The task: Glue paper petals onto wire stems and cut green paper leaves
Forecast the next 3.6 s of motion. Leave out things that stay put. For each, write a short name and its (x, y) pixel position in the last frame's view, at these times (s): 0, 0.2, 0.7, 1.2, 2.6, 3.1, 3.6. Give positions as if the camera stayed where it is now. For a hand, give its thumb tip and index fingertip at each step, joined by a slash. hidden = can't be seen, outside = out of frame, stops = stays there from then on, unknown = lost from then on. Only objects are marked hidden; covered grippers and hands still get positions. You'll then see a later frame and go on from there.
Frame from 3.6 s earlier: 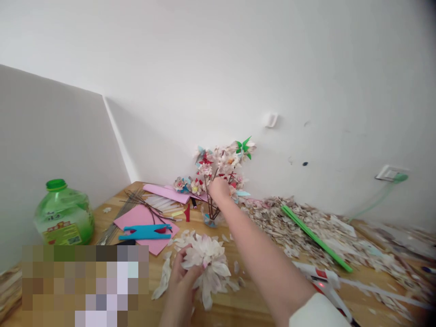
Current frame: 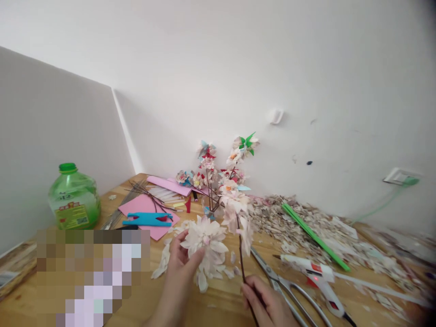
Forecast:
large white paper flower head: (205, 242) (212, 248) (212, 247) (211, 248) (206, 251) stops
brown stem with pale paper blossoms: hidden (238, 247) (224, 246) (217, 249) (246, 268) stops
left hand: (204, 243)/(191, 231) (210, 249)/(198, 236) (214, 257)/(202, 241) (213, 257)/(203, 246) (203, 249)/(194, 238) (204, 247)/(196, 238) (207, 248)/(197, 240)

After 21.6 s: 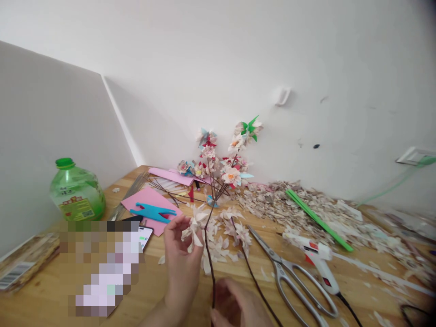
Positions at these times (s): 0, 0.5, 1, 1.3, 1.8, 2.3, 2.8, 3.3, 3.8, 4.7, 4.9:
large white paper flower head: (196, 228) (198, 229) (194, 228) (194, 228) (195, 228) (196, 228) (196, 228) (197, 228) (197, 228) (200, 226) (204, 222)
forked brown wire stem: hidden (210, 260) (207, 257) (207, 258) (209, 257) (210, 256) (211, 256) (211, 256) (211, 256) (213, 255) (215, 252)

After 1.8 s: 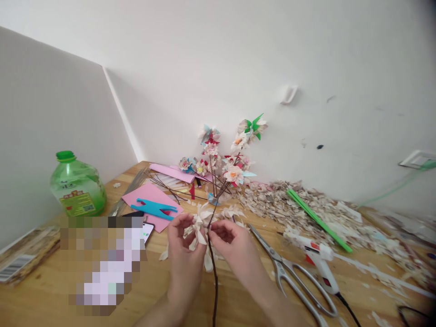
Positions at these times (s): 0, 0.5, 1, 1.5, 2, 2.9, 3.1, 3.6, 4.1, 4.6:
large white paper flower head: (198, 225) (199, 226) (199, 226) (200, 226) (200, 226) (203, 224) (207, 220) (238, 212) (245, 221) (242, 222)
forked brown wire stem: (212, 254) (213, 254) (214, 254) (214, 254) (214, 254) (216, 253) (218, 249) (239, 249) (248, 257) (242, 260)
left hand: (203, 228)/(188, 217) (205, 229)/(190, 217) (204, 229)/(190, 218) (204, 229)/(190, 218) (203, 229)/(188, 217) (205, 230)/(188, 218) (207, 231)/(190, 216) (240, 251)/(238, 259) (252, 269)/(248, 281) (247, 263)/(244, 272)
right hand: (209, 232)/(208, 231) (209, 231)/(207, 231) (209, 231)/(206, 229) (210, 230)/(206, 227) (209, 230)/(204, 226) (211, 228)/(206, 225) (215, 223)/(211, 221) (244, 218)/(240, 216) (254, 229)/(250, 227) (251, 231)/(247, 230)

